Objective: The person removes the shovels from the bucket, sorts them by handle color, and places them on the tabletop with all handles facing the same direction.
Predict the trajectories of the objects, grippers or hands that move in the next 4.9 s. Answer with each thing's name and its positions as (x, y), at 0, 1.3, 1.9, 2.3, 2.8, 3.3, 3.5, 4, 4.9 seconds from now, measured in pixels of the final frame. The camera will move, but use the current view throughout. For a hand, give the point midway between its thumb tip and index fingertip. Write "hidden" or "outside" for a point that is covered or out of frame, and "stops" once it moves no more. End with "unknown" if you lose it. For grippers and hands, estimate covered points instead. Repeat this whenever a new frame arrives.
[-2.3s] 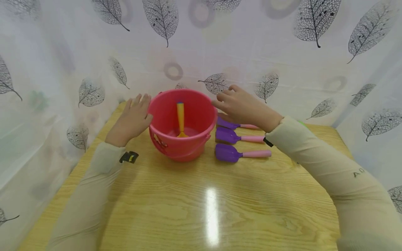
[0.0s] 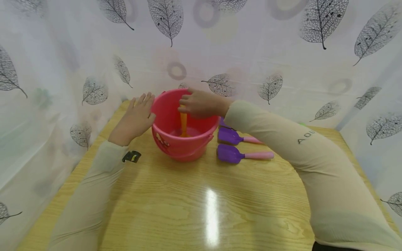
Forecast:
right hand: (183, 111) (179, 118) (181, 119) (183, 119) (188, 117) (189, 118) (186, 119) (183, 122) (184, 124)

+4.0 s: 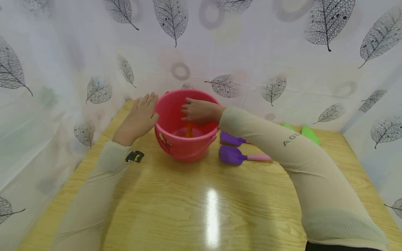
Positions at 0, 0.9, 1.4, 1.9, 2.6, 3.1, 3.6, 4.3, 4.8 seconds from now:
yellow toy shovel: (190, 130) (190, 130) (187, 126) (187, 122) (189, 116) (193, 107) (203, 97) (228, 91) (244, 93)
right hand: (186, 122) (187, 124) (187, 120) (193, 111) (198, 109) (207, 101) (217, 93) (247, 90) (265, 94)

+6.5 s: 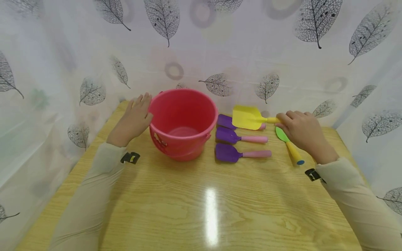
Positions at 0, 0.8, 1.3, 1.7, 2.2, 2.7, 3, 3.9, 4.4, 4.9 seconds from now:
yellow toy shovel: (263, 120) (265, 136) (267, 146) (267, 153) (268, 162) (268, 168) (268, 169) (270, 174) (271, 176) (275, 178)
right hand: (279, 123) (280, 138) (280, 147) (279, 154) (281, 163) (279, 168) (280, 169) (281, 175) (283, 177) (287, 180)

